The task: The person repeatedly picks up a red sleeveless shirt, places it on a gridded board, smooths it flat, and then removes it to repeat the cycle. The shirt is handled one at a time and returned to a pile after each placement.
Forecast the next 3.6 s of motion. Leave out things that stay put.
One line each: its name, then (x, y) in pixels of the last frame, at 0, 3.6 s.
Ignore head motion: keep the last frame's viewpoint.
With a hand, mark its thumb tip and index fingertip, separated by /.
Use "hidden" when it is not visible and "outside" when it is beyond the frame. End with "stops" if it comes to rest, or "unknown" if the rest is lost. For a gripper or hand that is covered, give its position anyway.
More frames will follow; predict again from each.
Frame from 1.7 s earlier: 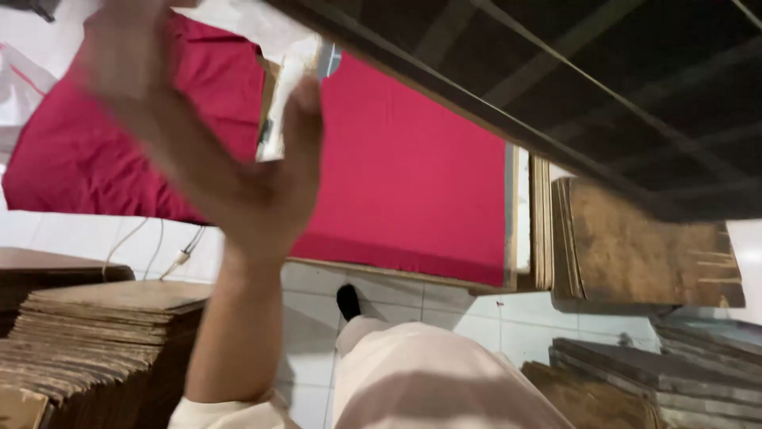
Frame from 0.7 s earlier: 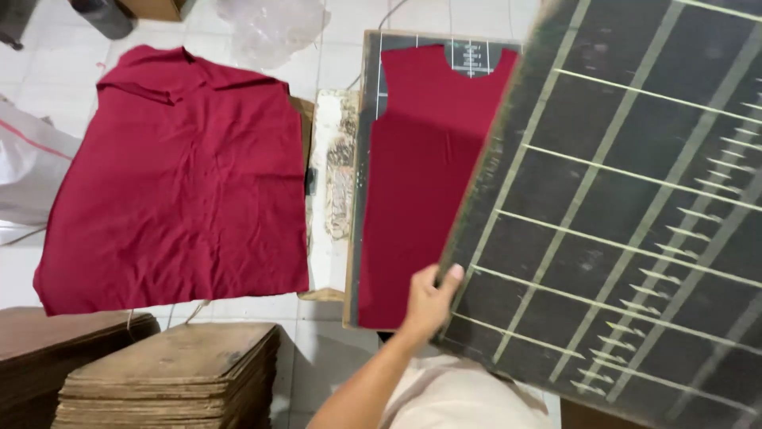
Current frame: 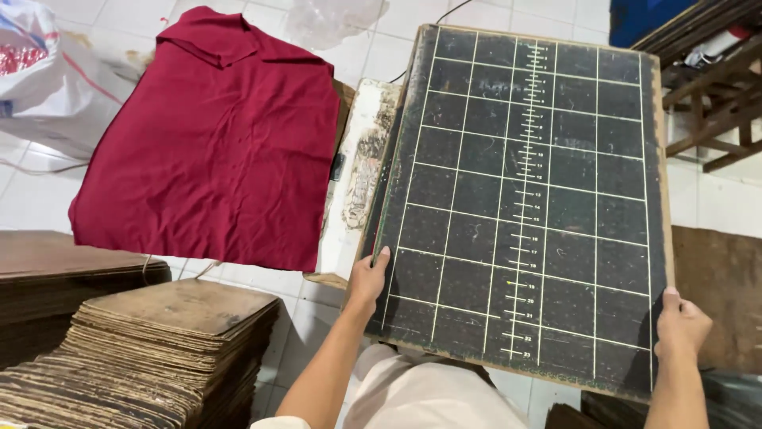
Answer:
black gridded board: (524, 203) (486, 129)
left hand: (386, 249)/(373, 263) (487, 365)/(515, 333)
right hand: (672, 287)/(668, 314) (576, 322)/(618, 350)

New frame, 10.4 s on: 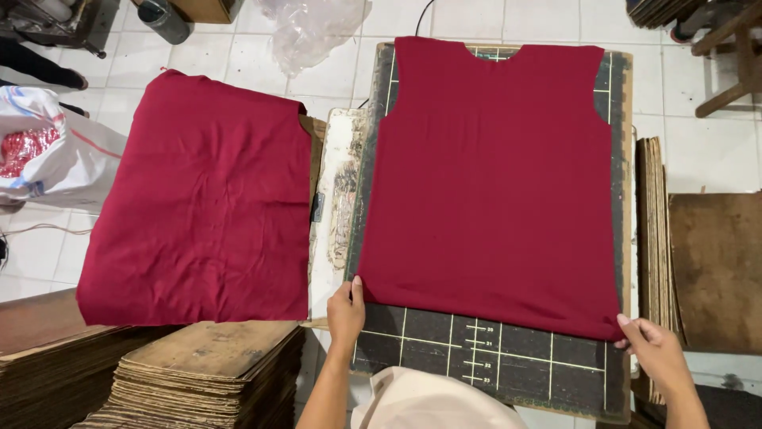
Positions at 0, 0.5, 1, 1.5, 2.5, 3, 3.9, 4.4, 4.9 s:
red sleeveless shirt: (491, 188) (481, 194) (484, 202) (483, 210) (479, 217) (484, 235) (486, 227) (488, 217) (486, 220)
left hand: (356, 280)/(354, 303) (347, 280)/(345, 306) (346, 295)/(342, 322) (345, 311)/(337, 338) (343, 317)/(344, 341) (429, 345)/(426, 326) (417, 211)/(404, 187) (430, 176)/(411, 144) (401, 279)/(373, 251)
right hand: (620, 318)/(611, 333) (612, 319)/(630, 345) (604, 337)/(612, 363) (607, 355)/(616, 380) (598, 361)/(617, 389) (535, 354)/(549, 332) (552, 207)/(569, 178) (465, 133)/(467, 102) (437, 253)/(431, 219)

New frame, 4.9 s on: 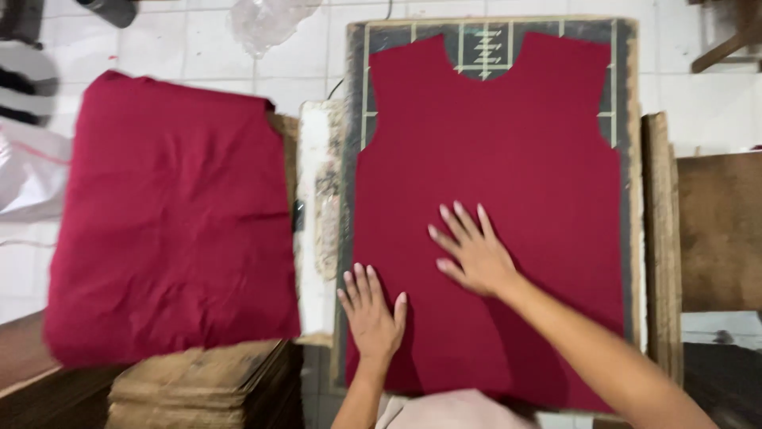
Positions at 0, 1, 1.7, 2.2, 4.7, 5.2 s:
black gridded board with pink marks: hidden hidden (669, 253) (668, 269) hidden outside
left hand: (402, 296)/(369, 269) (521, 378)/(498, 337) (427, 283)/(420, 282) (493, 425)/(483, 424) outside outside
right hand: (438, 264)/(430, 228) (607, 395)/(628, 357) (684, 361)/(675, 362) (695, 385)/(679, 390) unknown

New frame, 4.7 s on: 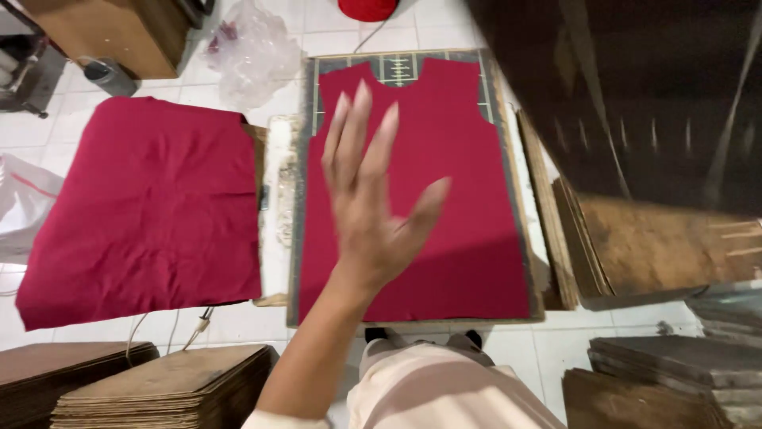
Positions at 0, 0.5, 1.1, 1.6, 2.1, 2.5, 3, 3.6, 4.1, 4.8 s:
black gridded board with pink marks: hidden (544, 251) (464, 142) (410, 170) (399, 174) (402, 173) (407, 188) (406, 165) (397, 161) (400, 174)
left hand: (448, 180)/(399, 120) (441, 276)/(438, 285) (345, 264)/(343, 282) (309, 274)/(300, 296) (308, 284)/(290, 271) (308, 303)/(284, 277) (311, 337)/(284, 294) (244, 294)/(244, 289) (251, 298)/(245, 296) (244, 297)/(242, 298)

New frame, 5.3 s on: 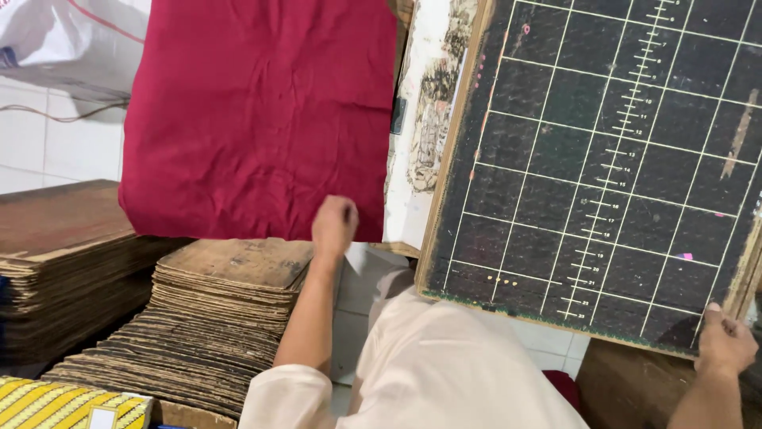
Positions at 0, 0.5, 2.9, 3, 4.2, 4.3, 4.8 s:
red sleeveless shirt: (262, 107) outside outside outside (651, 112) (652, 116) (645, 128)
left hand: (349, 209)/(352, 208) outside outside/(526, 2) (536, 2)/(508, 27) (458, 206)/(446, 229) (458, 210)/(445, 233) (456, 231)/(441, 253)
right hand: (715, 301)/(717, 317) (727, 312)/(739, 314) outside outside (734, 274)/(715, 279) (733, 278)/(713, 291) (720, 295)/(708, 313)

